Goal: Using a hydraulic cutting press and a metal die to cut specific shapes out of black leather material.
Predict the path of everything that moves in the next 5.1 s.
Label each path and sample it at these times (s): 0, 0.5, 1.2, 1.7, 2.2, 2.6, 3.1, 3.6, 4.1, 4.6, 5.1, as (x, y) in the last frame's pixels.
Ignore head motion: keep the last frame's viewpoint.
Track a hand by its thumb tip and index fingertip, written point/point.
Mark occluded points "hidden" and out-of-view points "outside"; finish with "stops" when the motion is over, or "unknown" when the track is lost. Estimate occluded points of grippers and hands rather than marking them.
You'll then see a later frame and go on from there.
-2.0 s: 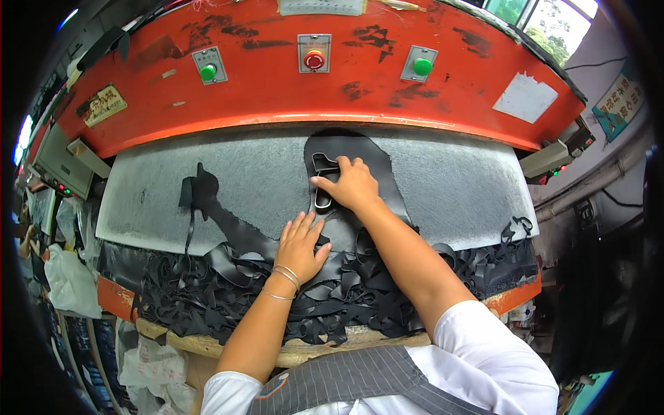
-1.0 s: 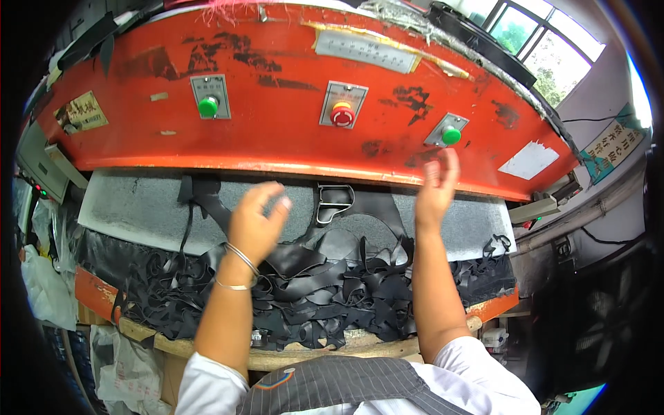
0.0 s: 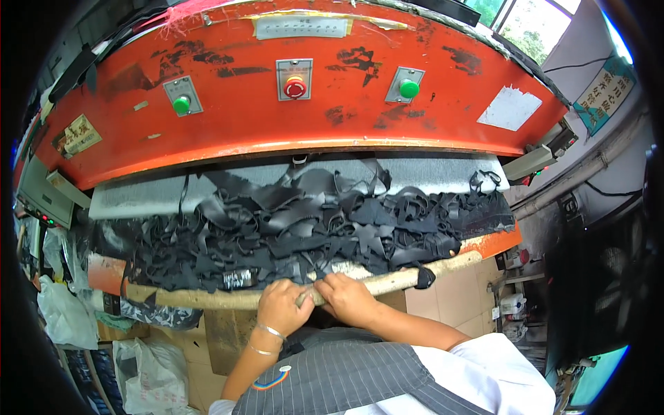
large metal cutting die: (300, 159) (301, 169) (346, 152) (347, 157) (353, 159) (351, 156) (350, 152) (348, 149) (321, 140) (326, 145) (323, 151)
sliding press table with cutting board and wooden handle: (301, 207) (314, 208) (314, 208) (314, 208) (314, 208) (314, 208) (304, 206) (310, 182) stops
left hand: (310, 299)/(306, 292) (293, 221)/(285, 200) (317, 195)/(313, 179) (326, 192)/(324, 182) (213, 126)/(217, 133) (248, 209)/(237, 222) (317, 293)/(310, 286) (335, 217)/(329, 203) (321, 194)/(318, 184) (305, 175)/(301, 165) (279, 153)/(275, 152)
right hand: (327, 305)/(320, 289) (295, 172)/(277, 172) (351, 178)/(360, 157) (357, 192)/(365, 165) (411, 116)/(422, 112) (376, 193)/(384, 192) (345, 297)/(342, 284) (337, 171)/(362, 146) (335, 161)/(322, 124) (340, 169)/(339, 138) (357, 153)/(366, 118)

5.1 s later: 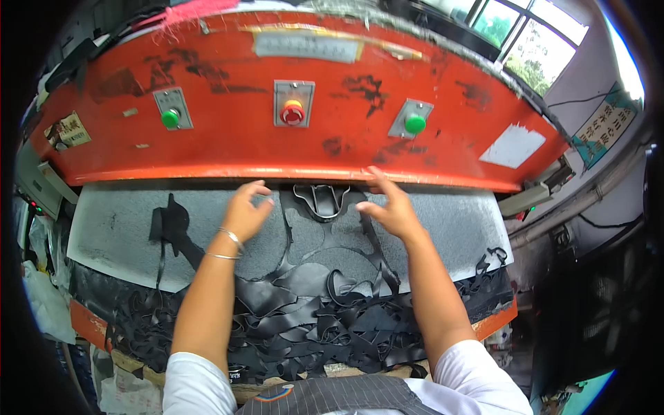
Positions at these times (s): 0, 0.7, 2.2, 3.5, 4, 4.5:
large metal cutting die: (322, 200) hidden (408, 291) hidden (349, 368) (349, 368)
small metal cutting die: hidden hidden hidden hidden (278, 315) (268, 349)
sliding press table with cutting board and wooden handle: (296, 259) (284, 277) (274, 262) (274, 262) (274, 262) (259, 254)
left hand: (271, 199)/(267, 196) (308, 362)/(303, 355) (349, 287)/(344, 251) outside (154, 372)/(155, 365) (185, 231)/(183, 216)
right hand: (361, 207)/(375, 165) (347, 378)/(339, 354) (400, 319)/(401, 268) (340, 258)/(332, 243) (281, 320)/(277, 301) (278, 358)/(282, 341)

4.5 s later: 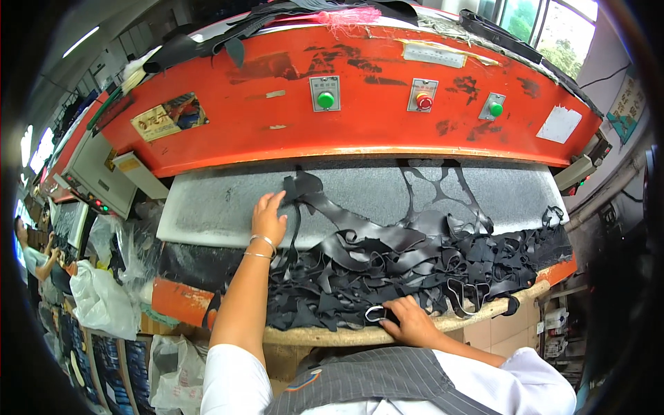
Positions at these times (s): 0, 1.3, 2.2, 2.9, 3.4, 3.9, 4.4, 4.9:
small metal cutting die: (378, 313) (376, 270) (309, 221) (306, 226) (291, 219) stops
black leather sheet: (342, 216) (345, 205) (356, 208) (364, 210) (361, 213) (361, 213) (361, 213) (367, 216)
sliding press table with cutting board and wooden handle: (368, 223) (357, 247) (357, 247) (357, 247) (357, 247) (357, 247) (364, 242) (372, 246)
left hand: (284, 215)/(282, 201) (296, 205)/(288, 197) (285, 234)/(287, 213) (285, 242)/(288, 221) (280, 211)/(279, 198) (368, 209)/(357, 221) (321, 329)/(315, 330) (298, 248)/(278, 226)
right hand: (383, 324)/(386, 307) (377, 286)/(382, 263) (300, 245)/(316, 201) (298, 248)/(313, 206) (391, 188)/(421, 154) (557, 149)/(563, 152) (341, 212)/(346, 188) (288, 220)/(301, 200)

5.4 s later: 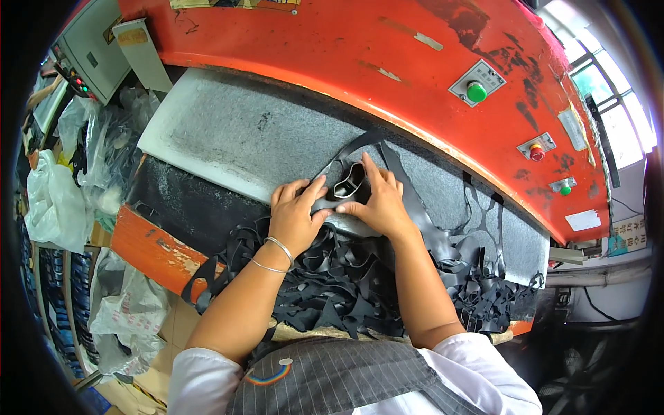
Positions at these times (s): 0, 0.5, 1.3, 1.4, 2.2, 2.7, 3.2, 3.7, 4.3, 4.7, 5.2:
small metal cutting die: (349, 181) (339, 181) hidden hidden (324, 158) (432, 188) (384, 162) (373, 158) (376, 155) (379, 153) (382, 150)
black leather sheet: (408, 195) (407, 200) (375, 230) (375, 230) (392, 184) (404, 189) (376, 140) (430, 214) stops
sliding press table with cutting board and wooden handle: (353, 207) (353, 207) (353, 207) (355, 212) (364, 210) (364, 210) (364, 210) (364, 210) (364, 210) (369, 214) (370, 215)
left hand: (329, 210)/(324, 176) (321, 204)/(316, 175) (331, 253)/(313, 253) (288, 287)/(279, 284) (289, 196)/(289, 177) (319, 180)/(318, 169) (351, 158)/(363, 144) (362, 136)/(367, 123) (309, 257)/(297, 255) (276, 284)/(271, 282) (340, 153)/(348, 130)
right hand: (342, 202)/(365, 161) (341, 206)/(366, 163) (441, 264)/(457, 246) (332, 313)/(340, 291) (302, 163)/(331, 162) (421, 192)/(433, 178) (373, 181)/(396, 160) (464, 171)/(491, 167) (534, 232)/(538, 223) (348, 209)/(355, 187) (365, 158)/(381, 150)

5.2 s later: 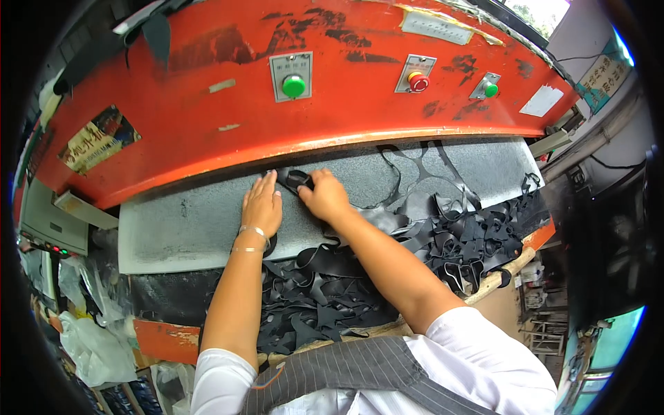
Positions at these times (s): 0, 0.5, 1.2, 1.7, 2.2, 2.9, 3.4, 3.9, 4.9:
small metal cutting die: (298, 181) (341, 210) (355, 223) (355, 223) (355, 223) (374, 164) (357, 187) stops
black leather sheet: (379, 216) (320, 195) (385, 233) (385, 233) (385, 233) (350, 192) (351, 213) (367, 206) (320, 216)
sliding press table with cutting board and wooden handle: (337, 223) (337, 223) (337, 223) (348, 240) (350, 229) (342, 221) (342, 221) (342, 221) (346, 232)
left hand: (278, 198)/(274, 175) (285, 196)/(281, 175) (320, 156)/(311, 159) (307, 334)/(304, 331) (296, 317)/(290, 317) (294, 173)/(287, 172) (325, 209)/(333, 195) (310, 188)/(314, 176) (295, 212)/(282, 212)
right hand: (301, 189)/(314, 172) (351, 225)/(350, 197) (517, 103)/(532, 111) (348, 337)/(341, 308) (333, 333)/(328, 323) (375, 176)/(379, 162) (367, 206)/(365, 178) (426, 150)/(445, 127) (336, 330)/(338, 308)

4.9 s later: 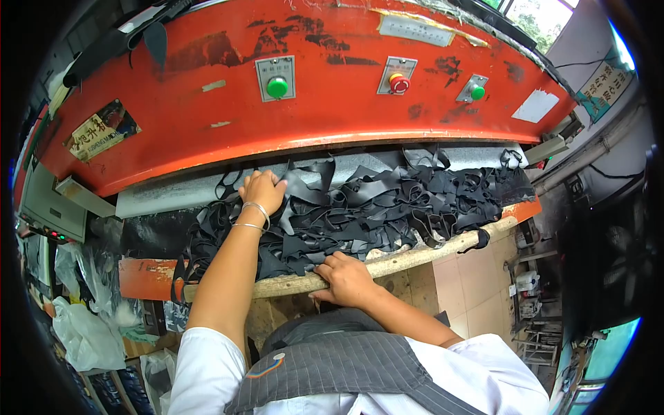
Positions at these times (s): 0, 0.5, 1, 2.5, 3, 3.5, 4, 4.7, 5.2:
small metal cutting die: (323, 130) (323, 130) (323, 124) (290, 165) (290, 163) (289, 160) (289, 158) (315, 165) (410, 166)
black leather sheet: (306, 184) (303, 169) (308, 174) (269, 180) (318, 185) (318, 185) (318, 185) (287, 149) (341, 142)
sliding press table with cutting board and wooden handle: (332, 202) (322, 201) (322, 201) (322, 201) (322, 201) (333, 213) (341, 193) (341, 182) (341, 182)
left hand: (283, 180)/(272, 181) (279, 162)/(273, 163) (283, 170)/(282, 166) (253, 186)/(255, 176) (293, 146)/(292, 147) (283, 272)/(278, 275) (265, 279)/(260, 281) (238, 178)/(232, 177) (270, 194)/(266, 186)
right hand: (317, 295)/(320, 271) (328, 176)/(340, 159) (342, 138)/(354, 129) (295, 184)/(308, 157) (479, 112)/(487, 102) (369, 226)/(372, 203) (299, 293)/(296, 278) (315, 176)/(317, 156) (412, 179)/(409, 161)

